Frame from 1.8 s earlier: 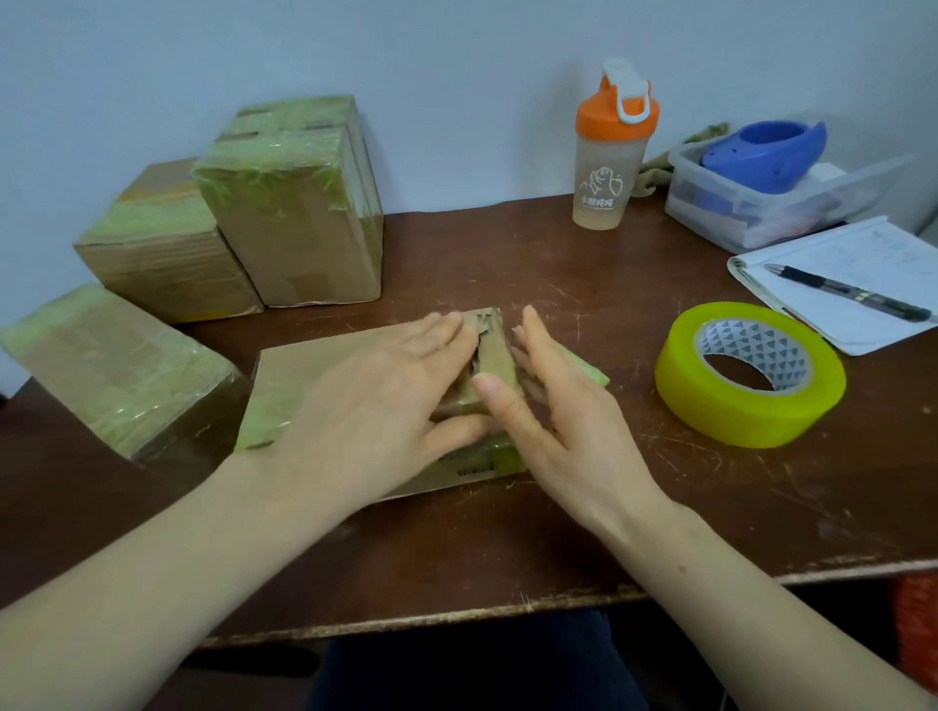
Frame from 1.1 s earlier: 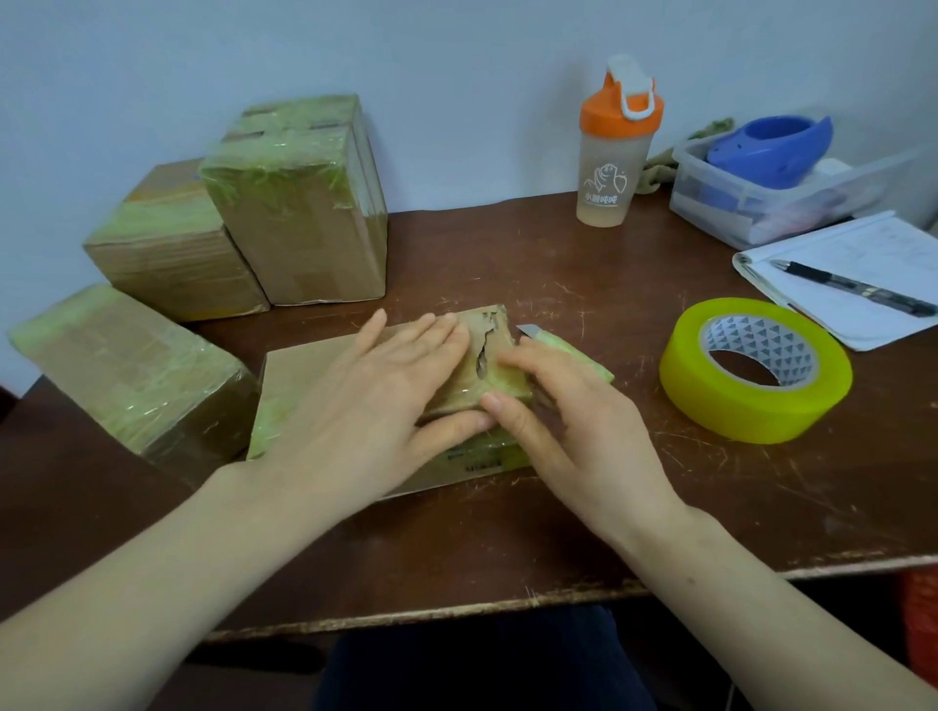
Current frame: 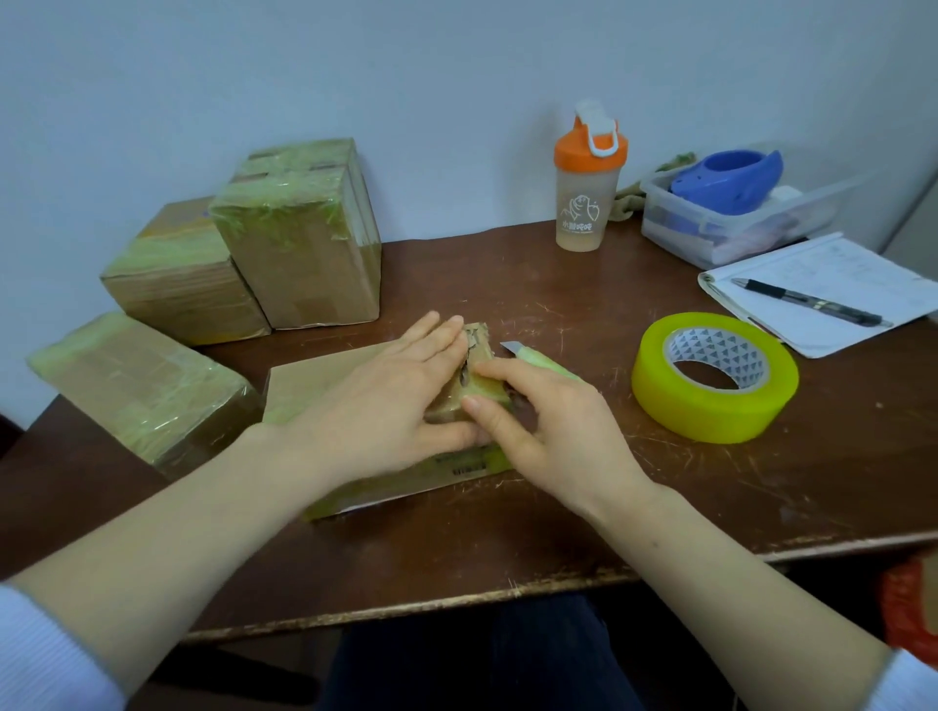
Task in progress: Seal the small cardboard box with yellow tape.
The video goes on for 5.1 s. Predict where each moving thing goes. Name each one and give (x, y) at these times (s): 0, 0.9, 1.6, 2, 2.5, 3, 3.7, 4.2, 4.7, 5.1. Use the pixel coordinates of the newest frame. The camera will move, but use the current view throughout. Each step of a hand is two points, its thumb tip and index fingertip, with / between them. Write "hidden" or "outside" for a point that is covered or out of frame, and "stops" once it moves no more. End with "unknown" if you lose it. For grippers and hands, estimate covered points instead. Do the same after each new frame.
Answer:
small cardboard box with shipping label: (390, 418) (420, 351) (406, 355) (407, 348) (397, 354) (401, 376) (415, 423) (378, 431) (380, 422) (370, 426)
yellow tape roll: (714, 375) (714, 375) (714, 375) (714, 375) (714, 375) (714, 375) (714, 375) (714, 375) (710, 374) (632, 388)
left hand: (498, 435)/(476, 323) (387, 418)/(403, 283) (409, 417)/(410, 349) (439, 444)/(435, 384) (332, 297)/(324, 296) (293, 295)/(312, 307) (479, 456)/(467, 330) (498, 432)/(472, 318) (509, 403)/(519, 361) (533, 319)/(535, 298)
right hand: (468, 398)/(473, 366) (498, 365)/(470, 331) (483, 367)/(480, 359) (464, 391)/(481, 358) (433, 458)/(438, 339) (441, 422)/(489, 295) (557, 319)/(523, 326) (485, 329)/(460, 339) (679, 423)/(694, 385) (637, 410)/(607, 384)

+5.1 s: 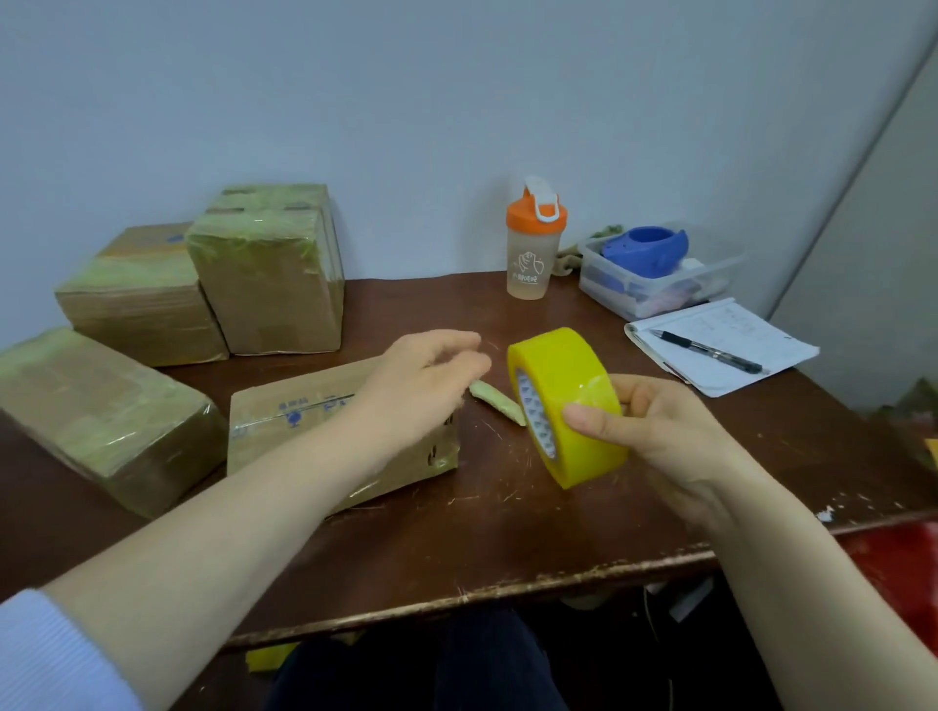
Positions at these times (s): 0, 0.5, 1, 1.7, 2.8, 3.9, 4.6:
yellow tape roll: (566, 406) (521, 419) (513, 436) (510, 469) (489, 454) (471, 448) (472, 468)
left hand: (488, 350)/(490, 334) (498, 343)/(510, 365) (516, 392)/(515, 365) (456, 322)/(448, 338) (408, 319)/(406, 341) (439, 336)/(432, 350) (445, 346)/(435, 319)
right hand: (569, 423)/(547, 405) (507, 473)/(498, 389) (489, 478)/(485, 400) (501, 475)/(477, 439) (469, 394)/(443, 425) (457, 410)/(449, 429) (462, 433)/(450, 445)

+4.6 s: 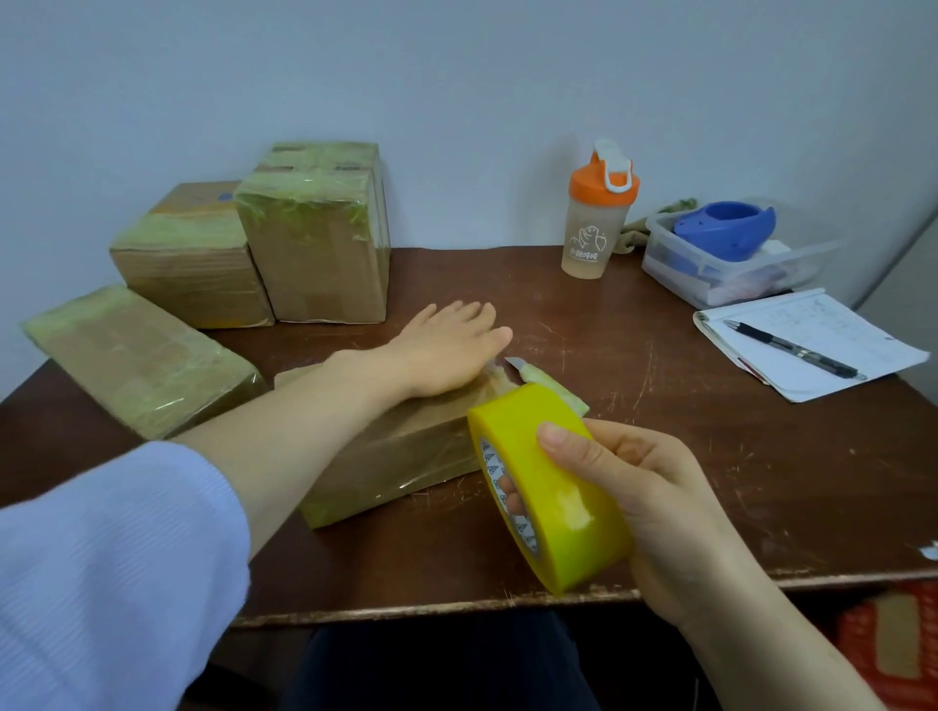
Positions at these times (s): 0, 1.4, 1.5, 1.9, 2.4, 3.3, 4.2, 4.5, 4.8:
small cardboard box with shipping label: (393, 432) (395, 418) (394, 418) (401, 416) (402, 417) (405, 418) (412, 423) (410, 419) (403, 408)
yellow tape roll: (550, 487) (556, 405) (590, 478) (603, 597) (604, 601) (612, 613) (616, 604) (595, 566) (579, 548)
left hand: (500, 328)/(489, 297) (478, 424)/(442, 308) (479, 424)/(441, 301) (481, 424)/(445, 301) (491, 414)/(456, 306) (493, 406)/(505, 326) (534, 404)/(493, 320) (511, 376)/(488, 311) (503, 386)/(498, 318)
right hand: (533, 438)/(512, 447) (508, 291)/(477, 276) (545, 356)/(509, 352) (564, 479)/(530, 471) (563, 489)/(526, 476) (558, 502)/(527, 470) (555, 493)/(524, 465) (532, 455)/(513, 433) (515, 439)/(499, 427)

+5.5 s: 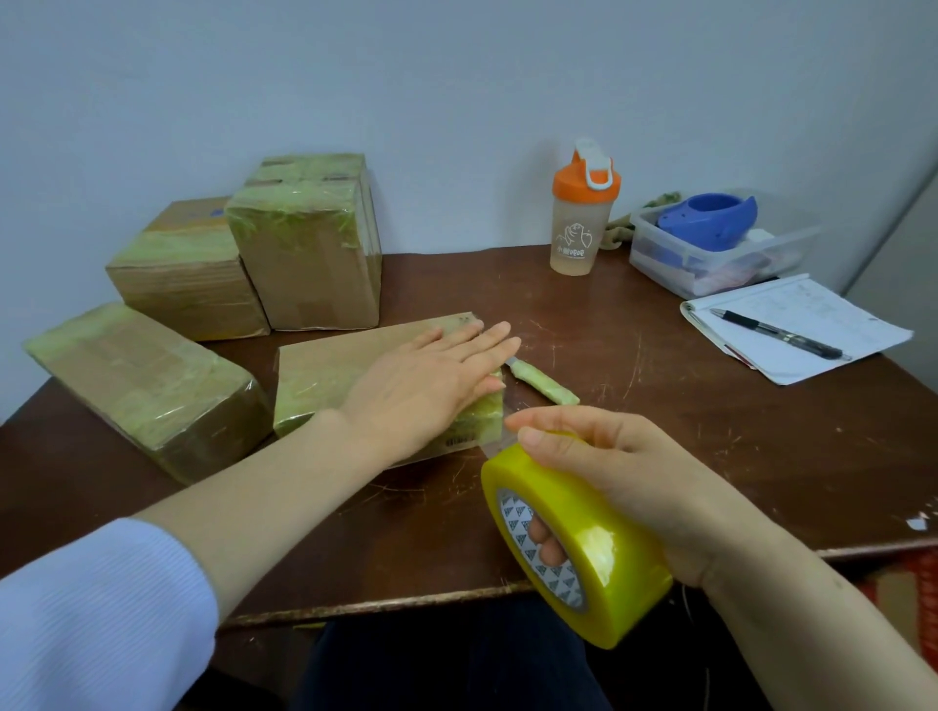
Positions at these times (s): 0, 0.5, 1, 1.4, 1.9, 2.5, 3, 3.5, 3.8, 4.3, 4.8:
small cardboard box with shipping label: (390, 393) (390, 396) (390, 395) (389, 400) (400, 420) (404, 424) (405, 422) stops
yellow tape roll: (576, 541) (571, 536) (573, 538) (576, 542) (556, 402) (537, 394) (573, 535) (577, 561) stops
left hand: (501, 378)/(522, 325) (500, 372)/(489, 309) (505, 377)/(512, 363) (430, 426)/(425, 311) (442, 376)/(440, 327) (492, 428)/(454, 329) (488, 425)/(492, 323) (492, 427)/(509, 339) (481, 435)/(504, 347) (539, 365)/(535, 315) (538, 379)/(537, 339)
right hand: (511, 435)/(495, 420) (506, 434)/(488, 421) (509, 432)/(491, 421) (516, 441)/(497, 423) (521, 320)/(480, 273) (470, 299)/(451, 290) (518, 425)/(492, 421) (516, 446)/(497, 447) (514, 451)/(496, 448) (513, 452)/(496, 454) (508, 447)/(494, 455)

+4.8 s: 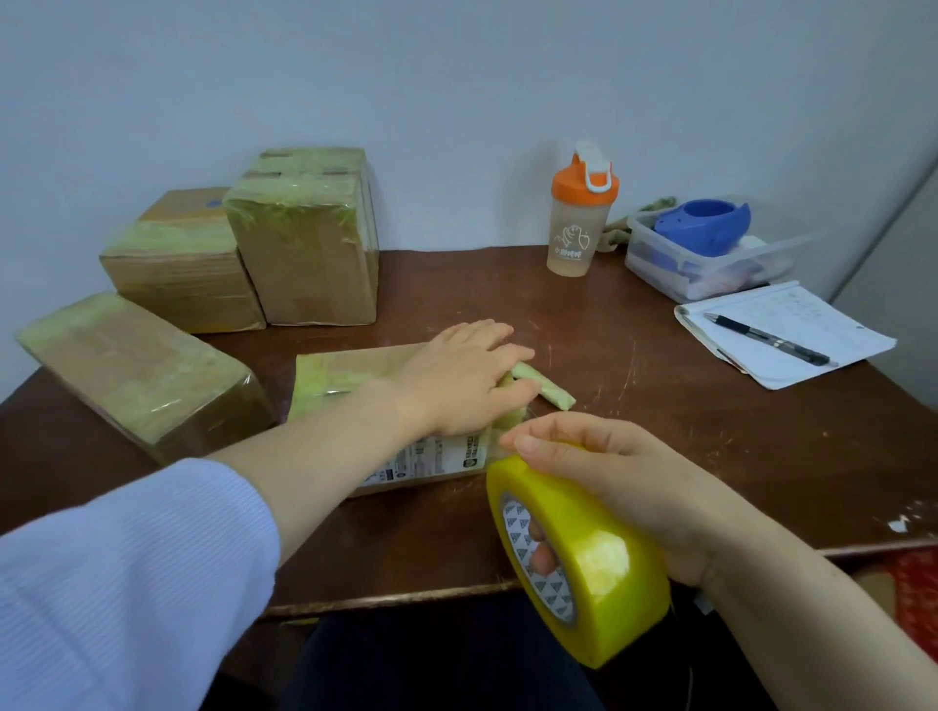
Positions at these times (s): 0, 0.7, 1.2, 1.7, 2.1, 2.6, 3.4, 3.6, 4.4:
small cardboard box with shipping label: (407, 415) (404, 428) (388, 412) (391, 412) (396, 409) (402, 408) (395, 403) (402, 408) (401, 413)
yellow tape roll: (577, 556) (577, 543) (511, 329) (549, 394) (568, 504) (567, 511) (565, 506) (568, 507) (495, 299)
left hand: (538, 381)/(536, 341) (455, 453)/(466, 337) (464, 426)/(453, 305) (466, 415)/(451, 291) (468, 411)/(476, 297) (459, 407)/(472, 321) (546, 369)/(554, 329) (462, 417)/(466, 319) (498, 413)/(456, 311)
right hand: (511, 448)/(496, 456) (519, 474)/(500, 436) (461, 220)/(449, 268) (506, 294)/(482, 281) (523, 418)/(505, 406) (513, 417)/(504, 414) (513, 417)/(502, 409) (515, 421)/(502, 415) (458, 234)/(477, 200)

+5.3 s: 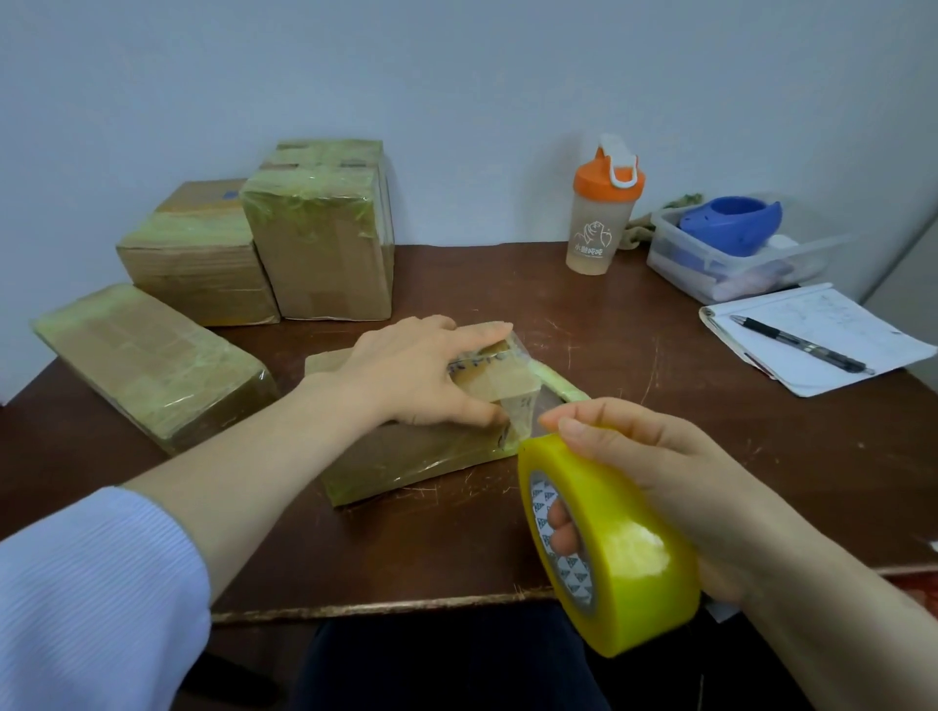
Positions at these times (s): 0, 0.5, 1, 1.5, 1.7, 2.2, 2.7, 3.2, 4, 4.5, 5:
yellow tape roll: (607, 541) (603, 544) (604, 540) (600, 537) (604, 541) (604, 395) (517, 287) (608, 540) (594, 576) (591, 575) (591, 563)
left hand: (513, 411)/(513, 313) (532, 354)/(515, 308) (566, 385)/(535, 408) (556, 353)/(544, 373) (535, 348)/(524, 283) (471, 368)/(475, 364) (498, 407)/(463, 300) (501, 409)/(483, 284) (504, 411)/(482, 286) (552, 333)/(513, 272) (562, 366)/(532, 371)
right hand: (560, 433)/(533, 436) (544, 436)/(523, 435) (548, 435)/(523, 430) (540, 431)/(517, 425) (546, 435)/(521, 430) (596, 314)/(542, 237) (481, 212)/(483, 173) (569, 428)/(540, 417) (535, 469)/(521, 460) (521, 465)/(513, 456) (530, 464)/(517, 451)

